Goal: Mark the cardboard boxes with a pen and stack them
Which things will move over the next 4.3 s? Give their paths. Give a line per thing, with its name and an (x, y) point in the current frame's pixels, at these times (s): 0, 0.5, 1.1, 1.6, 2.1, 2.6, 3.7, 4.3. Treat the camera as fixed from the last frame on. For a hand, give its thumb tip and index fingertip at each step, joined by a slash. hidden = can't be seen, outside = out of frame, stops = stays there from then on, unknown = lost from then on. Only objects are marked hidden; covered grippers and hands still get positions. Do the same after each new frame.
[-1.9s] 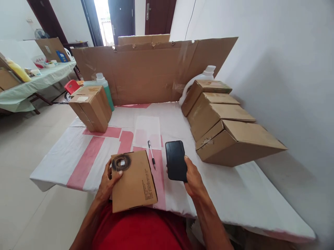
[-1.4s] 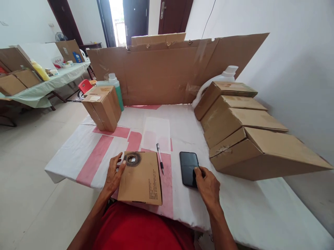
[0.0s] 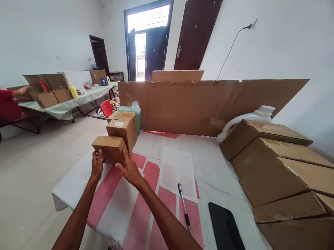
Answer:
taped cardboard box with label and torn corner: (297, 226) (297, 226) outside (157, 186) (140, 189) (156, 164) (163, 174) (161, 177)
right hand: (117, 164)/(122, 148) (208, 205)/(211, 193) outside (159, 248)/(172, 219) (138, 249)/(132, 223) (173, 179)/(173, 165) (192, 180)/(185, 177) (200, 201)/(195, 214)

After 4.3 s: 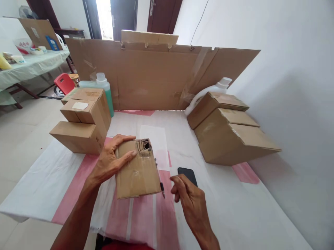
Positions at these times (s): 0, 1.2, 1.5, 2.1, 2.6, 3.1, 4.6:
black smartphone: (187, 176) (187, 176) (187, 176) (187, 176) (195, 195) (205, 202) outside
black and clear pen: (162, 186) (197, 191) (201, 200) (174, 175) (175, 194) stops
taped cardboard box with label and torn corner: (137, 169) (145, 231) (142, 234) (152, 248) outside outside outside
left hand: (137, 151)/(137, 140) (136, 170)/(144, 163) (137, 172)/(143, 164) (137, 175)/(142, 166) (138, 177)/(143, 168) (139, 186)/(144, 176) (136, 194)/(143, 184)
right hand: (174, 177)/(169, 187) (161, 178)/(161, 177) (161, 185)/(160, 187) (173, 190)/(176, 197) (186, 196)/(198, 194) (197, 198)/(190, 187) outside

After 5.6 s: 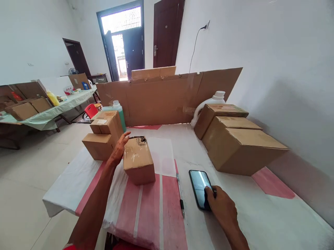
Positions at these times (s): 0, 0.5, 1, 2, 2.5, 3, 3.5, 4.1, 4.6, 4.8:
taped cardboard box with label and torn corner: (138, 160) (142, 166) (88, 204) (90, 159) stops
cardboard box with blackened corner hole: (246, 151) (246, 151) (246, 151) (246, 151) (246, 151) (229, 155) (144, 154) (156, 159) (142, 159) (138, 164)
left hand: (128, 136)/(132, 134) (128, 164)/(132, 164) (60, 197)/(70, 182) (69, 155)/(70, 150) (168, 184)/(159, 163) (214, 150)/(205, 145) (134, 169)/(132, 159) (162, 195)/(165, 172) (122, 164)/(128, 161) (112, 166)/(119, 160)
right hand: (208, 186)/(207, 190) (151, 182)/(157, 168) (115, 191)/(110, 187) (101, 187)/(108, 170) (278, 156)/(287, 156) unknown

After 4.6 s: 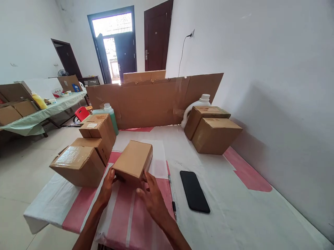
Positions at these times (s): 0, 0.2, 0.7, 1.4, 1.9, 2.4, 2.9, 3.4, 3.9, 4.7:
black and clear pen: (172, 197) (172, 197) (172, 197) (172, 197) (172, 198) (218, 203) (181, 226) (164, 243) (166, 194) (168, 206)
cardboard box with blackened corner hole: (134, 162) (129, 168) (127, 165) (150, 189) (132, 218) (141, 219) (142, 225) (140, 226) (141, 226) (145, 228)
left hand: (113, 168)/(120, 165) (102, 172)/(110, 165) (109, 158)/(112, 149) (139, 175)/(137, 160) (122, 200)/(120, 176) (131, 209)/(128, 180) (137, 216)/(134, 184) (136, 216)/(133, 184) (130, 207)/(126, 180) (133, 207)/(128, 181)
right hand: (141, 186)/(144, 170) (138, 194)/(138, 174) (144, 153)/(141, 144) (154, 211)/(157, 199) (168, 216)/(169, 209) (186, 190)/(185, 192) (152, 207)/(150, 208) (156, 203)/(153, 199) (170, 205)/(171, 206) (186, 191)/(188, 193)

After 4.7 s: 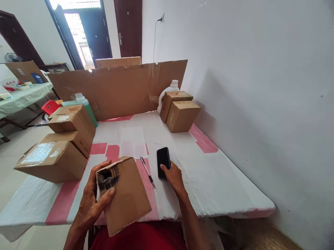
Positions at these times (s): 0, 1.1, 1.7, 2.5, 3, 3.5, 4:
black smartphone: (163, 162) (100, 215) (105, 215) (163, 163) (172, 167) stops
cardboard box with blackened corner hole: (124, 195) (131, 176) (125, 177) (118, 178) (117, 166) (119, 174) (100, 176)
right hand: (162, 164)/(163, 165) (126, 197)/(116, 211) (127, 201)/(117, 207) (170, 155)/(163, 161) (177, 164)/(176, 166) (127, 178)/(126, 168) (126, 176)/(118, 181)

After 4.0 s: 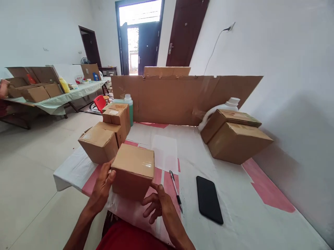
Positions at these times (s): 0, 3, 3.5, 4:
cardboard box with blackened corner hole: (133, 172) (85, 161) stops
slim cardboard box with scribbled corner: (239, 143) (149, 147) (142, 152) (142, 156)
right hand: (159, 183)/(146, 183) (144, 180)/(146, 162) (151, 174)/(150, 158) (157, 171)/(157, 159)

